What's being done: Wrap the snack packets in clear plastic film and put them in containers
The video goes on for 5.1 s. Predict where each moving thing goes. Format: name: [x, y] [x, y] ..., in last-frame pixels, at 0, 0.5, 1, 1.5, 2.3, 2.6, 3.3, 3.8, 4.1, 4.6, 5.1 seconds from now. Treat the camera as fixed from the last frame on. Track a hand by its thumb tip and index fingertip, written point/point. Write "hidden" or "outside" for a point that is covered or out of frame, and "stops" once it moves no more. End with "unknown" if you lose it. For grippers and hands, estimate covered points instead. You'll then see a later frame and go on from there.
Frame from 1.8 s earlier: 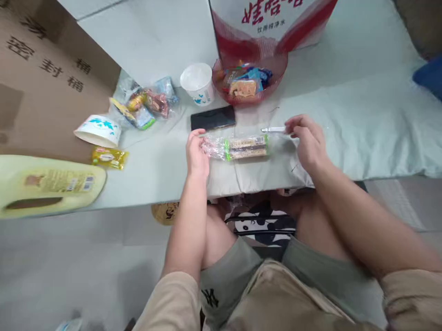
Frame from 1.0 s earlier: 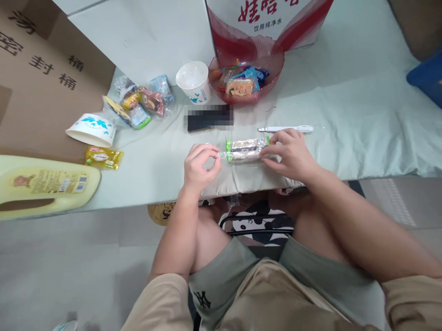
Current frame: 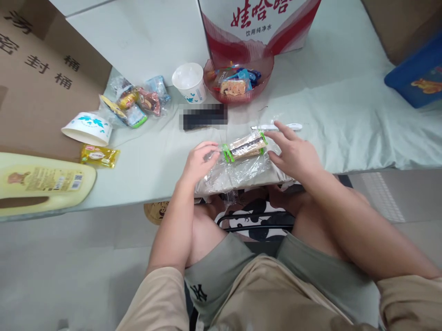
green-edged cracker packet: [244, 147] [249, 152] [280, 125] [248, 64] stops
clear plastic film sheet: [236, 167] [233, 165] [234, 159] [237, 156] [226, 158] [233, 159] [234, 160] [233, 159] [241, 159] [254, 167] [245, 172]
left hand: [220, 154]/[220, 153] [217, 131]/[219, 146] [204, 131]/[204, 139] [205, 130]/[205, 138] [192, 145]/[185, 137] [225, 162]/[227, 147] [212, 156]/[213, 157] [197, 136]/[194, 142] [201, 136]/[198, 143] [234, 145]/[230, 148] [218, 132]/[219, 139]
right hand: [270, 150]/[264, 137] [253, 159]/[241, 142] [268, 134]/[266, 130] [240, 39]/[245, 12] [255, 163]/[247, 149] [256, 149]/[251, 144] [261, 148]/[260, 152] [264, 147]/[269, 143] [276, 137]/[267, 141] [265, 148]/[261, 140] [261, 149]/[255, 141]

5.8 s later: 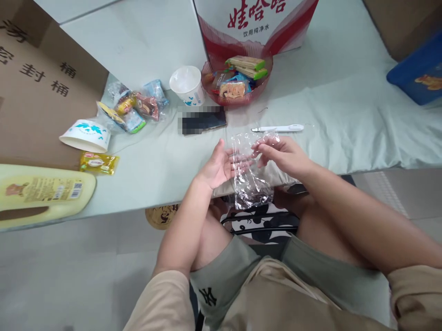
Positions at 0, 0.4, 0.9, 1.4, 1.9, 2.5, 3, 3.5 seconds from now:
clear plastic film sheet: [251, 170] [250, 164] [246, 168] [241, 162] [245, 165] [239, 159] [243, 152] [239, 147]
left hand: [225, 133]/[247, 152] [220, 135]/[231, 142] [234, 145]/[219, 149] [234, 152]/[215, 139] [233, 157]/[228, 138] [224, 138]/[220, 145] [234, 148]/[227, 145] [223, 147]/[219, 143]
right hand: [254, 146]/[253, 153] [258, 147]/[247, 137] [258, 141]/[256, 138] [259, 147]/[255, 129] [260, 149]/[257, 148] unknown

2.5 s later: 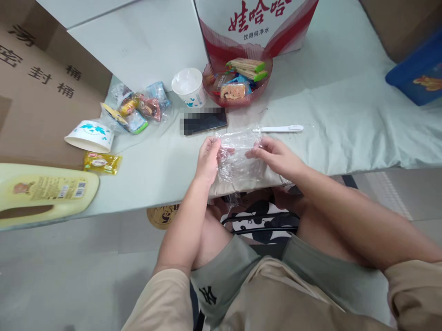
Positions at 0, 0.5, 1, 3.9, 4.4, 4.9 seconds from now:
clear plastic film sheet: [239, 158] [243, 152] [240, 147] hidden hidden hidden
white paper cup with blue print: [188, 87] [188, 87] [188, 87] [188, 87] [188, 87] [165, 68]
left hand: [224, 138]/[221, 145] [234, 147]/[228, 145] [223, 146]/[219, 143] [171, 62]/[172, 61] unknown

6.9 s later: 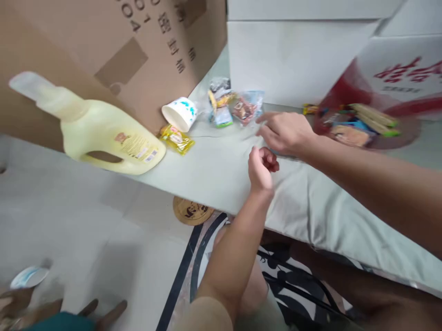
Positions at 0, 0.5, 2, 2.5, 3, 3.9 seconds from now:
white paper cup with blue print: [180, 114] [170, 111] [270, 111] [270, 111] [270, 111] [303, 113]
yellow snack packet: [177, 140] [177, 140] [186, 154] [174, 132] [173, 136] [173, 136]
left hand: [253, 144]/[266, 163] [227, 156]/[229, 164] unknown
right hand: [262, 127]/[255, 130] [186, 117]/[185, 112] [196, 170]/[195, 173] [182, 156]/[185, 157] [261, 158]/[256, 158] [295, 134]/[288, 134]

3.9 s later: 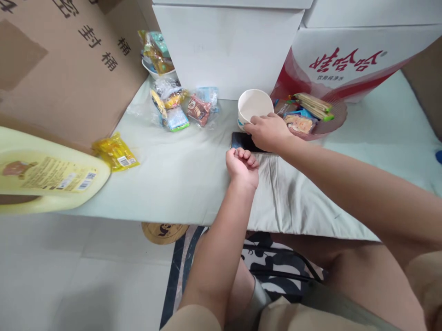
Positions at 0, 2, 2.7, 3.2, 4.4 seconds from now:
brown snack packet: hidden [378, 226] [334, 205] [324, 196] [316, 185]
clear plastic film sheet: hidden [370, 212] [349, 193] [337, 185] [320, 185]
left hand: [237, 149]/[238, 157] [358, 217]/[340, 215] [339, 204]/[337, 193] [335, 218]/[319, 176] [321, 194]/[300, 168]
right hand: [252, 131]/[247, 132] [374, 249]/[367, 226] [379, 239]/[390, 219] [332, 184]/[331, 183] [338, 196]/[320, 180]

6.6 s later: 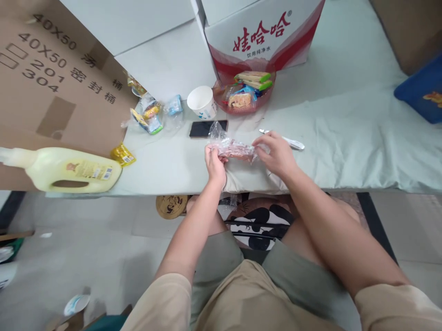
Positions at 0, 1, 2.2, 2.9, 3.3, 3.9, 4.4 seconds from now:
brown snack packet: [237, 151] [239, 156] hidden [230, 87] stops
clear plastic film sheet: [231, 147] [237, 163] [213, 157] [218, 169] [213, 167] [223, 175] [222, 170]
right hand: [259, 148]/[252, 145] [234, 186]/[232, 185] unknown

